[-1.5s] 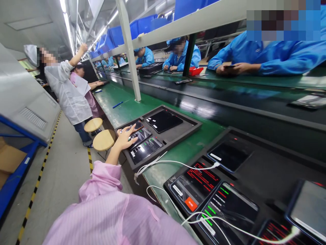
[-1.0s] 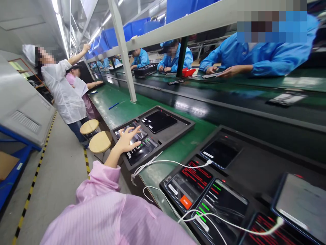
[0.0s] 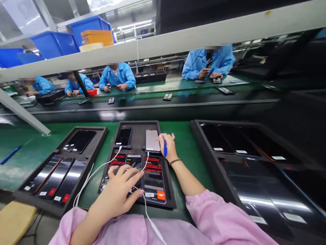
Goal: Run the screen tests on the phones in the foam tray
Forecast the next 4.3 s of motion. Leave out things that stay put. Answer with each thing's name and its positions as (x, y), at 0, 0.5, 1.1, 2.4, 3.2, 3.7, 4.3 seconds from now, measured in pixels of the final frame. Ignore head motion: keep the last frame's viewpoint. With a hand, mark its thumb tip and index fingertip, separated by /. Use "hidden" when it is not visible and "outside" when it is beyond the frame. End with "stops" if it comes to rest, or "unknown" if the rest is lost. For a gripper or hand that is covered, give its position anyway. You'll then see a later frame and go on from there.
blue stylus pen: (165, 146) (180, 149) (177, 149) (179, 157) (168, 158) (166, 164) (163, 167)
white earphone cable: (144, 197) (143, 197) (144, 195) (144, 196) (141, 200) (145, 227) (155, 239)
left hand: (139, 190)/(144, 176) (152, 161)/(147, 159) (149, 165)/(145, 158) (151, 164)/(145, 160) (152, 157)/(150, 162) (98, 244)/outside (150, 209)/(148, 221)
right hand: (159, 136)/(158, 141) (163, 142)/(162, 143) (162, 146)/(167, 151) (168, 138)/(161, 143) (156, 147)/(157, 145) (153, 151)/(154, 156) (150, 155)/(155, 160)

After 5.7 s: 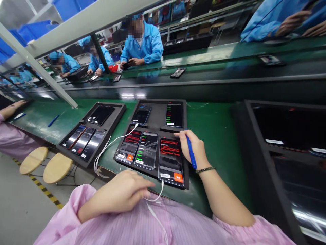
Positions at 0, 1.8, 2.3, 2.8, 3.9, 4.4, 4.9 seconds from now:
blue stylus pen: (191, 152) (204, 172) (202, 175) (203, 175) (211, 180) stops
white earphone cable: hidden (147, 194) (147, 194) (154, 191) (159, 196) stops
right hand: (178, 131)/(176, 137) (190, 146)/(183, 152) (187, 149)/(181, 155) (188, 149)/(183, 155) (196, 151)/(186, 154) (195, 150)/(183, 151) (195, 151)/(182, 151)

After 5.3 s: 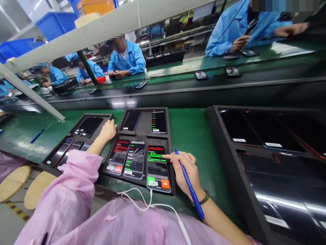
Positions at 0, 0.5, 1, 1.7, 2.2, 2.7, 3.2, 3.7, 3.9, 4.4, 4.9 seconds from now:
blue stylus pen: (189, 184) (190, 200) (184, 191) (181, 192) (198, 188) (196, 180) (206, 200) (207, 202) (206, 201) (191, 200) (176, 202)
white earphone cable: (148, 207) (148, 207) (137, 192) (126, 192) (148, 202) (146, 204) (151, 241) (154, 240) (153, 239) (156, 231) (157, 215)
left hand: (115, 126)/(113, 122) (133, 193)/(142, 192) (174, 244)/outside (162, 221)/(178, 226) outside (142, 238)/(147, 240) outside/(157, 244) (153, 243)/(159, 239) (153, 243)/(158, 235) outside/(160, 238) (150, 189)/(146, 198)
right hand: (174, 159)/(166, 161) (164, 184)/(159, 182) (163, 171)/(158, 168) (162, 171)/(156, 169) (188, 166)/(169, 166) (164, 167)/(167, 167) (167, 184)/(175, 200) (168, 184)/(175, 201) (169, 185)/(176, 201) (164, 169)/(160, 169) (155, 180)/(147, 174)

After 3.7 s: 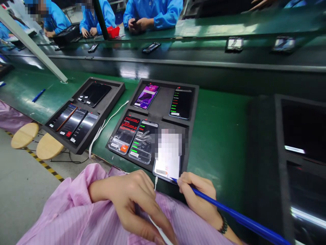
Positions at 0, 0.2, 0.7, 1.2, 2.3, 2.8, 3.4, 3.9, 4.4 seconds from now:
blue stylus pen: (230, 211) (230, 210) (207, 201) (186, 197) (219, 225) (196, 209) (171, 147) (154, 133) (154, 136)
white earphone cable: (154, 223) (154, 223) (156, 214) (157, 197) (160, 205) (157, 215) (144, 198) (141, 189) (136, 187)
left hand: outside/(169, 243) outside/(169, 240) outside/(166, 233) (159, 179)/(151, 183) (158, 178)/(150, 179) (163, 196)/(151, 207) (130, 163)/(127, 172) (135, 161)/(133, 171) (129, 166)/(125, 170)
right hand: (180, 177)/(184, 195) (181, 178)/(185, 195) (180, 161)/(172, 157) (165, 169)/(156, 160) (187, 186)/(184, 183) (166, 173)/(173, 176) (157, 127)/(162, 129) (143, 122)/(148, 126) (144, 125)/(149, 131)

